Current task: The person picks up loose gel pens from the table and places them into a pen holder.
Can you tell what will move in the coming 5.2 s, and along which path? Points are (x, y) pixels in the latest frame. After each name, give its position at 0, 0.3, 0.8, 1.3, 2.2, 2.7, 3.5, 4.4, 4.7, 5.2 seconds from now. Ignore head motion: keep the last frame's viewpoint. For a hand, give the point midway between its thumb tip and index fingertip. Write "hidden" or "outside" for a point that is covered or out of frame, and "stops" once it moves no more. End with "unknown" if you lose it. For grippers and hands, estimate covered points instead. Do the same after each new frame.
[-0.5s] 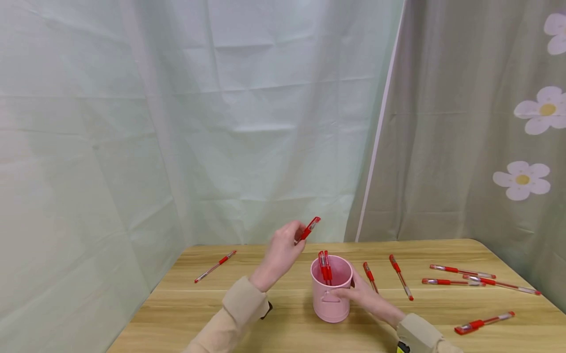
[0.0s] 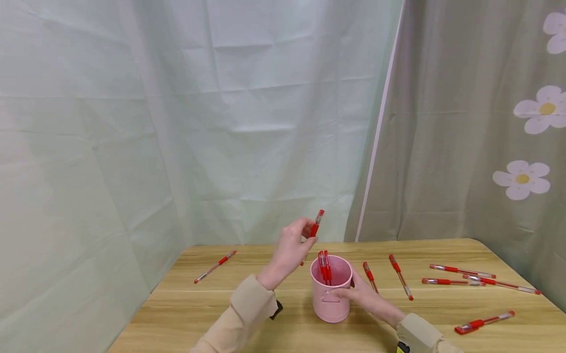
red gel pen: (312, 237) (313, 238) (314, 244) (316, 251) (318, 262) (319, 265) (321, 271) stops
left hand: (307, 234) (308, 231) (304, 226) (307, 234) (307, 248) (307, 252) (307, 252) (274, 252) (256, 256) (231, 260)

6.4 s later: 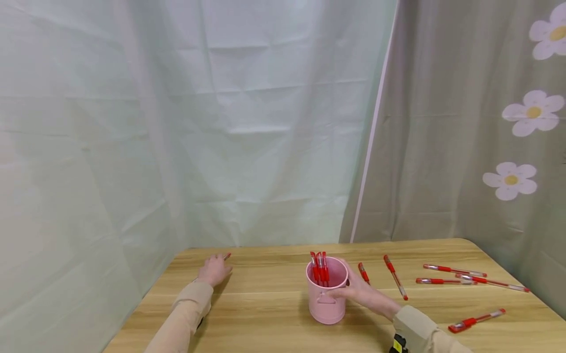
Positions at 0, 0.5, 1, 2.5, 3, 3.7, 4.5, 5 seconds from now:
red gel pen: (212, 268) (214, 266) (215, 267) (222, 264) (237, 256) (250, 251) (265, 245) (281, 239)
left hand: (216, 266) (210, 268) (205, 270) (212, 266) (225, 258) (239, 254) (257, 247) (274, 242)

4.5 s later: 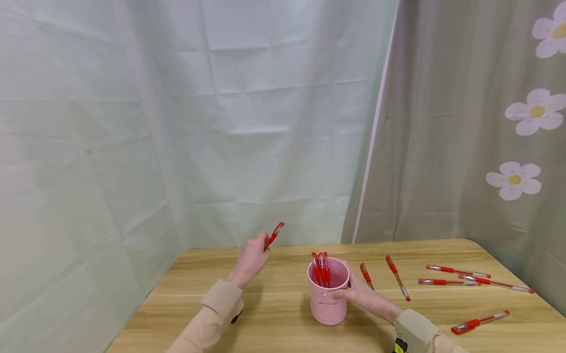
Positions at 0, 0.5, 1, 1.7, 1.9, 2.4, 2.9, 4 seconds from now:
red gel pen: (266, 245) (281, 240) (292, 237) (309, 240) (312, 244) (310, 249) (309, 255) (314, 265)
left hand: (258, 247) (275, 243) (286, 237) (304, 240) (306, 244) (304, 250) (300, 254) (303, 261)

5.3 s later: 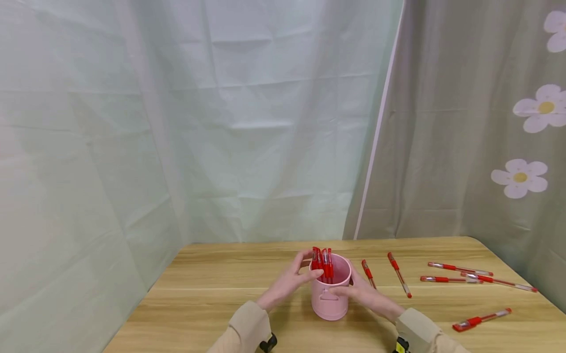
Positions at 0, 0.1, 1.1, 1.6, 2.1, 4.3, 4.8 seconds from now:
left hand: (309, 261) (309, 262) (315, 270) (317, 271) (321, 271) stops
right hand: (322, 273) (322, 273) (324, 274) (331, 277) (349, 269) unknown

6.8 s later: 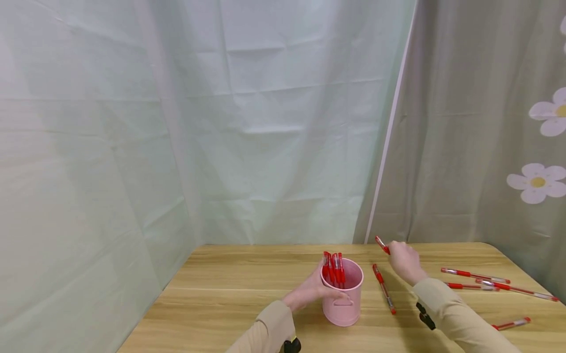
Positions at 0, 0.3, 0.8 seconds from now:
red gel pen: (394, 256) (392, 262) (381, 254)
right hand: (384, 258) (377, 259) (368, 246)

